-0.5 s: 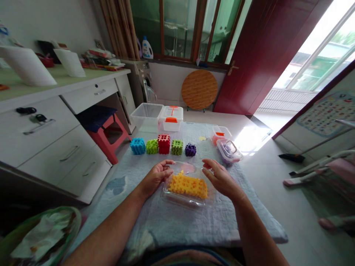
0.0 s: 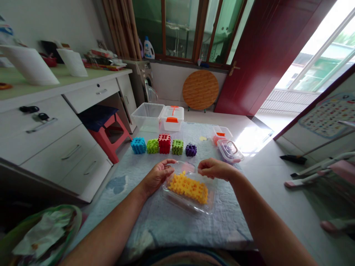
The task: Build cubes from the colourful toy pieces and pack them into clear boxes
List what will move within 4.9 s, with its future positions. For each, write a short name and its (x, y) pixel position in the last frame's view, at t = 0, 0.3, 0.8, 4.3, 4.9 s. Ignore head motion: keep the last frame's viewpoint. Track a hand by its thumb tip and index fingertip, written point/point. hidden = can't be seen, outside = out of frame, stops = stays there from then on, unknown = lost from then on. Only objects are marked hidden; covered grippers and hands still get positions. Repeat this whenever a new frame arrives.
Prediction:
clear clamshell box with yellow pieces: (188, 189) (189, 194) (197, 192) (194, 126) (196, 126)
left hand: (175, 170)/(175, 163) (176, 169)/(176, 163) (170, 164)/(172, 161) (171, 168)/(173, 162) (171, 168)/(173, 162)
right hand: (200, 174)/(201, 175) (204, 183)/(206, 180) (211, 184)/(211, 184) (201, 130)/(203, 132) (206, 131)/(205, 133)

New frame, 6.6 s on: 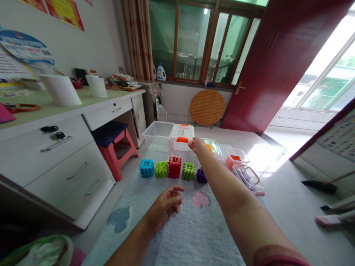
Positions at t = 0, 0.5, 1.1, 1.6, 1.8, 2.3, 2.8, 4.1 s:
clear box with orange latches: (181, 141) (181, 141) (193, 131) (214, 225) (207, 235) (207, 230) (204, 233) (193, 234)
clear lid with orange handle: (183, 132) (183, 132) (194, 122) (215, 214) (207, 226) (207, 221) (203, 223) (197, 230)
left hand: (182, 198)/(183, 191) (182, 199)/(184, 191) (179, 192)/(181, 186) unknown

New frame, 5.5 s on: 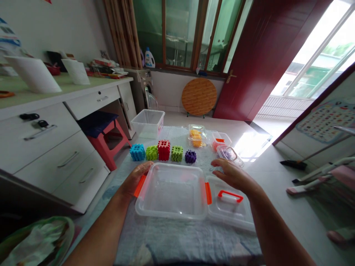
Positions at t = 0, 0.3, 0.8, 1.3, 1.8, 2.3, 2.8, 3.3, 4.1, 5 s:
purple waffle block stack: (191, 154) (191, 154) (189, 154) (190, 154) (185, 164) (183, 195) (183, 193) (184, 196) (190, 187) (190, 189)
left hand: (151, 165)/(154, 167) (145, 158)/(151, 162) (145, 159)/(147, 160) (147, 162)/(149, 160) (148, 162)/(149, 160) (149, 163)/(150, 161) stops
right hand: (215, 172)/(211, 167) (196, 162)/(193, 148) (190, 162)/(187, 148) (191, 160)/(188, 148) (185, 176)/(179, 157) (187, 207)/(177, 190) (187, 196)/(182, 188) (185, 194)/(183, 191) (192, 187)/(188, 182) (191, 189)/(185, 188)

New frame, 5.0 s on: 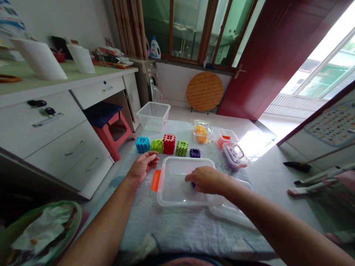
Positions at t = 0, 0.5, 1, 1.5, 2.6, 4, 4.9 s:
purple waffle block stack: (195, 153) (195, 153) (193, 152) (197, 155) (187, 194) (197, 197) (200, 195)
right hand: (196, 184)/(190, 183) (199, 153)/(197, 146) (194, 159)/(192, 150) (197, 165)/(191, 152) (182, 188)/(175, 191) (190, 191)/(189, 192) (186, 157)/(184, 160)

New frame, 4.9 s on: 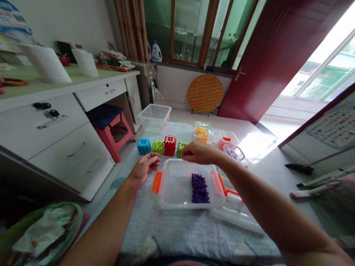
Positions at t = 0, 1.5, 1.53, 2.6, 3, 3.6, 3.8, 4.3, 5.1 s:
green waffle block stack: (181, 146) (183, 181) (182, 183) hidden hidden (184, 181) stops
green waffle block stack: (180, 151) (180, 151) (180, 151) (180, 151) (180, 151) (181, 149) (181, 150) (183, 144) (183, 190)
right hand: (187, 159)/(185, 161) (187, 193)/(184, 177) (186, 194)/(184, 179) (181, 196)/(178, 202) (185, 193)/(184, 194) (183, 157)/(184, 145) (182, 158)/(184, 148) (185, 150)/(186, 143) (187, 202)/(184, 187)

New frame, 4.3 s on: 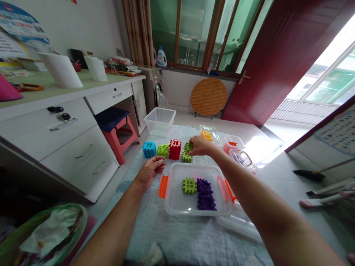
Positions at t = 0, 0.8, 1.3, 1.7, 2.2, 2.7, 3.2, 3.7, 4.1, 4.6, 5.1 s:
green waffle block stack: (189, 148) (189, 195) (190, 202) (192, 202) (192, 202) (192, 202) (192, 202) (192, 202) (192, 202) (192, 202) hidden
green waffle block stack: (187, 157) (187, 157) (187, 157) (187, 157) (187, 157) (185, 157) (186, 172) (176, 188) (176, 185) (176, 185) (175, 188)
right hand: (190, 155)/(191, 147) (193, 209)/(190, 192) (192, 196)/(182, 196) (192, 188)/(183, 191) (189, 162)/(188, 152) (188, 163)/(188, 157) (194, 179)/(191, 165) (181, 202)/(178, 184) (183, 192)/(180, 178) (182, 192)/(179, 177) (179, 197)/(178, 179)

